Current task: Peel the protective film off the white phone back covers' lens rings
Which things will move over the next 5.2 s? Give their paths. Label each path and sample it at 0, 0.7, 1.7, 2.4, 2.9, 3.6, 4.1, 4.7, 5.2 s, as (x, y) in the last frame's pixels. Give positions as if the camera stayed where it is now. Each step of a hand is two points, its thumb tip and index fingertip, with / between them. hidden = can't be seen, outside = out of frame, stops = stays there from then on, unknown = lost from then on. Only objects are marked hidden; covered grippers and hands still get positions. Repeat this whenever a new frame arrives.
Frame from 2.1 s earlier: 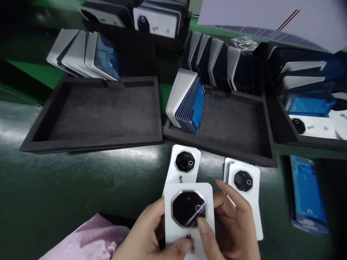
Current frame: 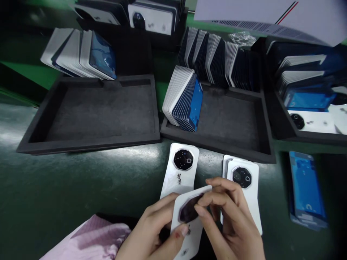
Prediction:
white phone back cover: (188, 225) (188, 228) (185, 222) (186, 218) (189, 219) (186, 220) (181, 220) (191, 217) (192, 216)
clear protective lens film: (191, 209) (193, 214) (185, 195) (184, 193) (187, 196) (184, 198) (182, 196) (187, 199) (188, 201)
left hand: (187, 226)/(209, 200) (188, 230)/(211, 222) (172, 210)/(181, 192) (177, 226)/(205, 190) (177, 233)/(196, 191) (176, 211)/(183, 233) (174, 210)/(181, 224) (179, 222)/(199, 235) (181, 218)/(187, 243)
right hand: (203, 202)/(200, 207) (205, 203)/(202, 203) (186, 207)/(187, 183) (190, 204)/(185, 184) (192, 211)/(188, 185) (187, 207)/(186, 187) (185, 204)/(183, 187) (191, 210)/(190, 186) (190, 209)/(189, 188)

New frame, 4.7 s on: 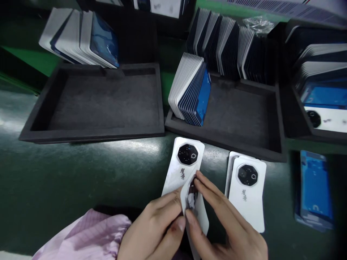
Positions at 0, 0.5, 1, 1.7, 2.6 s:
white phone back cover: (195, 212) (196, 212) (189, 218) stops
clear protective lens film: (192, 194) (193, 197) (186, 191) (185, 188) (187, 190)
left hand: (183, 217)/(204, 231) (185, 213)/(191, 238) (176, 204)/(177, 219) (179, 192)/(183, 207) (183, 194)/(188, 201)
right hand: (196, 205)/(195, 181) (194, 205)/(194, 184) (192, 199)/(188, 183) (199, 207)/(207, 169) (195, 204)/(189, 193)

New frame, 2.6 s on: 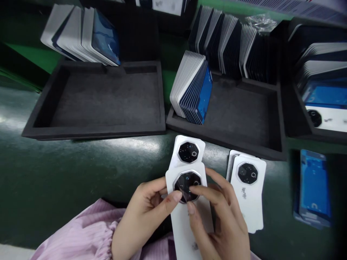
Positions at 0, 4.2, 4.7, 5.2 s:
white phone back cover: (190, 215) (194, 210) (191, 205) (190, 206)
clear protective lens film: (188, 187) (208, 215) (233, 213) (257, 211)
left hand: (184, 190)/(189, 197) (195, 212)/(204, 215) (191, 208)/(202, 205) (192, 211)/(204, 203)
right hand: (196, 201)/(190, 189) (216, 211)/(215, 234) unknown

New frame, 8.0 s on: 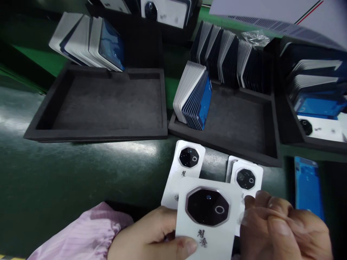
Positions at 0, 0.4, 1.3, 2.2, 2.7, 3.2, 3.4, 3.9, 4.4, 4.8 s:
white phone back cover: (205, 231) (206, 234) (194, 216) (193, 218) (212, 213) (245, 204) (246, 199) stops
white phone back cover: (182, 174) (182, 174) (182, 174) (182, 174) (182, 174) (182, 174) (193, 187) (162, 198) (125, 200) (136, 196)
clear protective lens film: (261, 220) (260, 220) (201, 195) (197, 188) (215, 184) (247, 176) stops
clear protective lens film: (189, 157) (189, 157) (189, 157) (189, 157) (189, 157) (189, 157) (189, 158) (172, 161) (155, 167) (161, 181)
left hand: (200, 241)/(220, 245) (198, 246)/(218, 248) (196, 223)/(206, 233) (194, 222)/(201, 239) (198, 216)/(207, 209) (179, 179)/(167, 181) (176, 178)/(166, 184) (157, 182)/(142, 195) (143, 188)/(145, 201) (142, 199)/(143, 213)
right hand: (260, 213)/(284, 230) (262, 211)/(282, 228) (218, 201)/(224, 203) (210, 195)/(210, 195) (237, 193)/(230, 200) (257, 182)/(253, 183) (192, 184)/(200, 188) (182, 176)/(187, 164) (167, 179)/(166, 160) (176, 178)/(174, 172)

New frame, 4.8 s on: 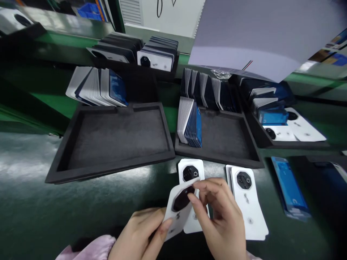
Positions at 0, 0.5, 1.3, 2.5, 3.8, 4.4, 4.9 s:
white phone back cover: (179, 210) (181, 211) (179, 221) (171, 215) (167, 221) (168, 223) (169, 220)
clear protective lens film: (184, 198) (186, 202) (183, 197) (173, 190) (168, 193) (169, 195) (173, 194)
left hand: (169, 220)/(173, 234) (170, 222)/(176, 235) (173, 222)/(177, 233) (164, 222)/(177, 230) (162, 205)/(164, 199) (163, 202)/(161, 204) (171, 213)/(171, 203)
right hand: (194, 193)/(193, 188) (197, 195)/(194, 191) (185, 206)/(186, 190) (177, 204)/(174, 188) (174, 204)/(167, 197) (175, 209)/(168, 202) (176, 210)/(171, 212)

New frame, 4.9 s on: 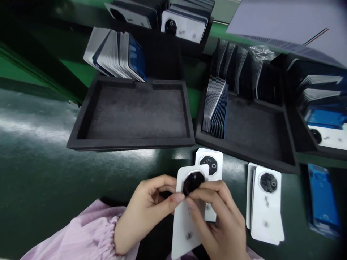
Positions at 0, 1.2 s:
white phone back cover: (189, 210) (189, 219)
clear protective lens film: (194, 184) (202, 193)
left hand: (190, 202)/(191, 193) (184, 189)/(190, 195)
right hand: (193, 200)/(190, 201) (204, 197)/(208, 197)

